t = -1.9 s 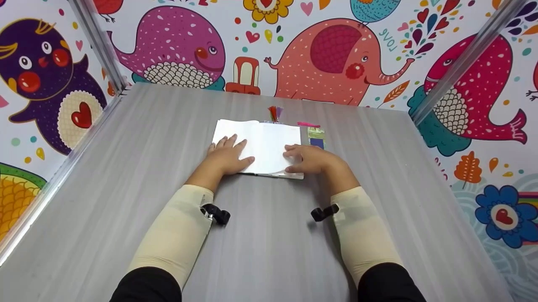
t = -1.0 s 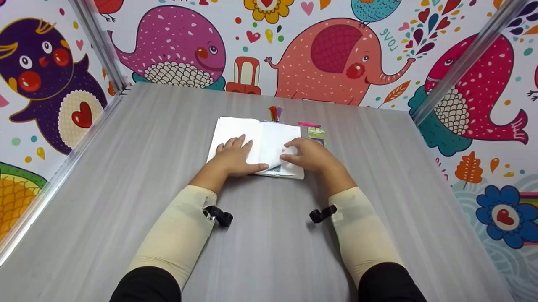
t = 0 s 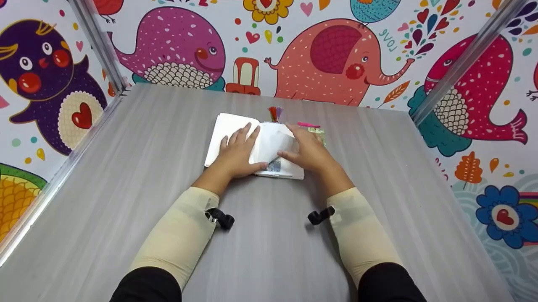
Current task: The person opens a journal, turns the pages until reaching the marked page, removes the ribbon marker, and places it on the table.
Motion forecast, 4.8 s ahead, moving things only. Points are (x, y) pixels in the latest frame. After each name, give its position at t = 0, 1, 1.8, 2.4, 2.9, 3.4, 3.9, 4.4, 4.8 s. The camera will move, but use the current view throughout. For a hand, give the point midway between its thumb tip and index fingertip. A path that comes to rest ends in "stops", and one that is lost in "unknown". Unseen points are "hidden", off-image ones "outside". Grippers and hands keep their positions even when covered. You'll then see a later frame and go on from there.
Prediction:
pale green bookmark with orange tassel: (273, 165) (273, 165) (273, 165) (273, 165) (273, 165) (266, 145) (276, 145) (288, 148) (289, 149)
left hand: (263, 149) (263, 148) (256, 148) (253, 153) unknown
right hand: (281, 142) (280, 160) unknown

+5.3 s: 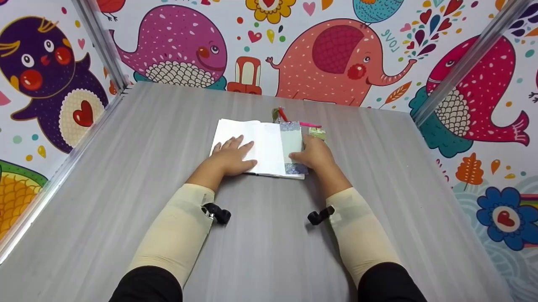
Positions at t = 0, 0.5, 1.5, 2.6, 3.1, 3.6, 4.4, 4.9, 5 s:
pale green bookmark with orange tassel: (292, 148) (299, 144) (339, 146) stops
right hand: (296, 151) (309, 142) (349, 147) (326, 134) (292, 146) (283, 156) (281, 165) (284, 169) (285, 168)

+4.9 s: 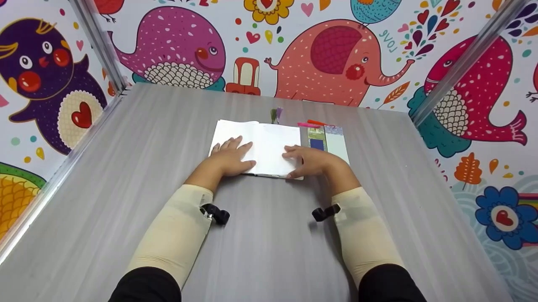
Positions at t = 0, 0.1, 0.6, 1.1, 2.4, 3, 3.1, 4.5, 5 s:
right hand: (283, 170) (284, 169) (283, 164) (281, 156) (281, 147) (283, 155) (282, 155) (274, 155) (264, 163)

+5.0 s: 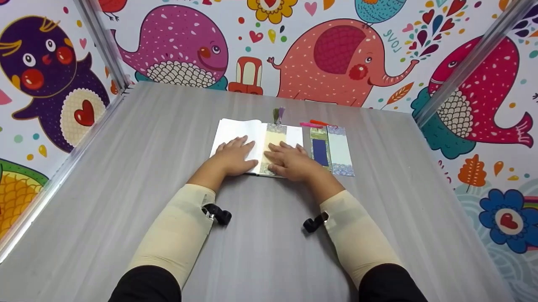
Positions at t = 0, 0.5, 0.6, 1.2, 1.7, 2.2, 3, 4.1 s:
cream bookmark with green tassel: (273, 148) (287, 150) (291, 150) (292, 151) (292, 150) (297, 148) (327, 140) (362, 149)
right hand: (266, 163) (280, 165) (283, 166) (285, 155) (293, 156) (305, 147) (338, 139) (372, 151)

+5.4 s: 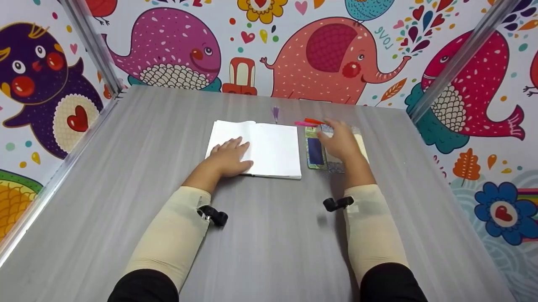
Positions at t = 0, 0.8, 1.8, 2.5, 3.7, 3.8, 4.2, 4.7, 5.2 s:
right hand: (320, 130) (278, 159) (278, 168) (279, 162) (277, 143) (278, 143) (280, 154) (278, 161) (278, 163)

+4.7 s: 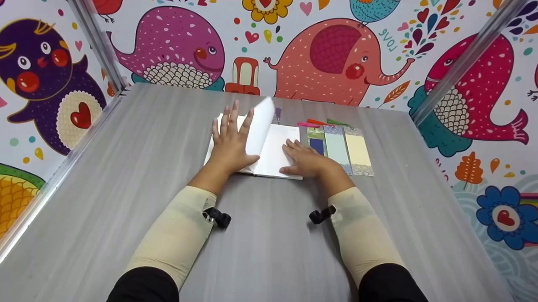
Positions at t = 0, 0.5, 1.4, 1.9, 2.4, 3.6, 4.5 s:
left hand: (257, 139) (255, 148) (258, 156) (260, 158) unknown

